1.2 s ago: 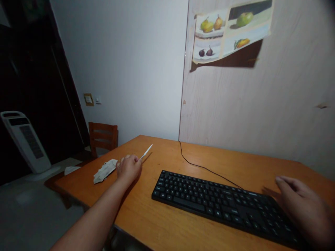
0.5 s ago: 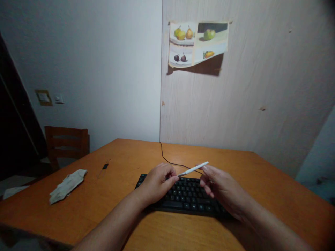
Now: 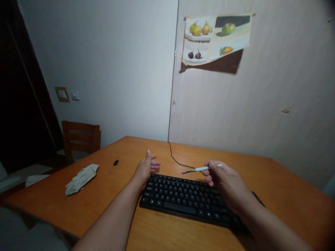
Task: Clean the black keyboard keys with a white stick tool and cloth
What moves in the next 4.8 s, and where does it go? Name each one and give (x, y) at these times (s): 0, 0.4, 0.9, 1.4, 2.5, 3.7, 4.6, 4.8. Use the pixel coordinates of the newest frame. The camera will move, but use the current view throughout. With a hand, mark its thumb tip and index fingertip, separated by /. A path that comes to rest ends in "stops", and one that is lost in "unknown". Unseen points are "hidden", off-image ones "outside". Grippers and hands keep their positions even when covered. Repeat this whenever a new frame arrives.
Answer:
white-handled cleaning brush: (202, 169) (172, 166) (163, 169) (187, 164) (229, 176) (247, 180) (252, 179) (266, 183)
left hand: (149, 150)/(157, 157) (143, 152)/(157, 158) (143, 153)/(157, 159) (145, 153)/(158, 159) (147, 152)/(159, 159) stops
right hand: (209, 161)/(206, 167) (173, 160)/(176, 165) (163, 166)/(164, 170) (184, 158)/(187, 165) (224, 171)/(227, 175) (243, 172)/(247, 180) (255, 174)/(255, 181) (260, 176)/(262, 183)

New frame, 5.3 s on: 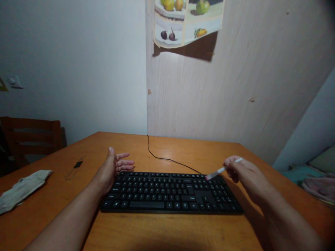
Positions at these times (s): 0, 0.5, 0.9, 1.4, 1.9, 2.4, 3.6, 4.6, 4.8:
white-handled cleaning brush: (224, 169) (215, 174) (212, 165) (150, 169) (124, 169) (154, 174) (136, 171) (225, 173) (224, 171)
right hand: (226, 162)/(227, 169) (220, 163)/(222, 172) (215, 162)/(214, 164) (149, 161)/(156, 168) (120, 163)/(128, 169) (153, 166)/(157, 174) (136, 165)/(137, 169) (228, 170)/(227, 172) (226, 169)/(225, 171)

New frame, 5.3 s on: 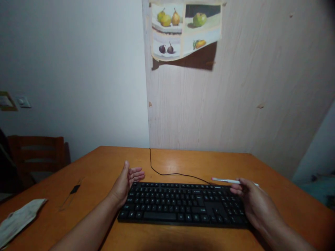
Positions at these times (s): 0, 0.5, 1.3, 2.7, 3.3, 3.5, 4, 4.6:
white-handled cleaning brush: (236, 182) (226, 179) (198, 188) (228, 187) (215, 196) (223, 191) (217, 195) (181, 202)
right hand: (237, 179)/(236, 179) (226, 175)/(225, 178) (198, 180)/(201, 187) (227, 178)/(229, 188) (215, 184)/(219, 194) (222, 183)/(224, 191) (215, 184)/(217, 195) (183, 198)/(184, 206)

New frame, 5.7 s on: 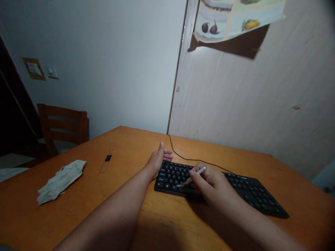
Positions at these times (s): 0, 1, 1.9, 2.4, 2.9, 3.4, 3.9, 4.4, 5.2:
white-handled cleaning brush: (192, 178) (219, 188) (249, 198) (275, 204) (263, 192) (268, 191) (245, 172) (248, 169) (266, 181)
left hand: (162, 142)/(172, 154) (163, 142)/(171, 153) (163, 142)/(171, 153) (163, 142)/(170, 153) (171, 145)/(174, 156) (198, 195)/(193, 161) (196, 200)/(193, 163) (195, 199)/(192, 165) (194, 199)/(190, 166)
right hand: (191, 171)/(193, 181) (222, 181)/(220, 190) (251, 190)/(249, 202) (281, 198)/(279, 207) (261, 180)/(260, 192) (264, 177)/(265, 189) (247, 170)/(239, 174) (251, 168)/(242, 170) (263, 172)/(262, 183)

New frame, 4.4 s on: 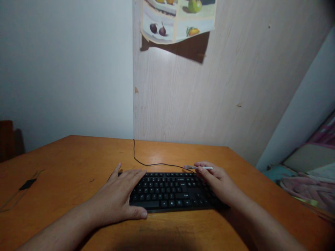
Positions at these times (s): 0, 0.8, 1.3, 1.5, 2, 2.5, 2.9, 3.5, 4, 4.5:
white-handled cleaning brush: (198, 168) (209, 179) (210, 176) (202, 175) (207, 174) (216, 186) (215, 176) (221, 191) (221, 185) (224, 168)
right hand: (199, 167)/(194, 170) (207, 170)/(207, 182) (207, 168)/(208, 182) (202, 172)/(200, 182) (204, 172)/(201, 180) (211, 172)/(216, 187) (212, 167)/(213, 181) (212, 175)/(219, 190) (216, 172)/(219, 185) (221, 164)/(223, 171)

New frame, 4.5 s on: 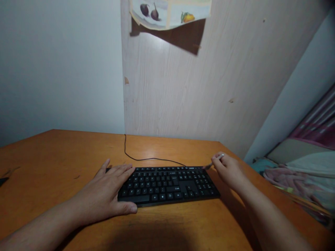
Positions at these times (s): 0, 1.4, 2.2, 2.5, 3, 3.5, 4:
white-handled cleaning brush: (214, 162) (211, 163) (209, 166) (222, 164) (207, 169) (221, 166) (213, 172)
right hand: (211, 157)/(213, 164) (213, 156)/(213, 163) (209, 160)/(211, 166) (221, 158)/(223, 164) (207, 162)/(209, 167) (219, 160)/(222, 165) (211, 164)/(215, 172)

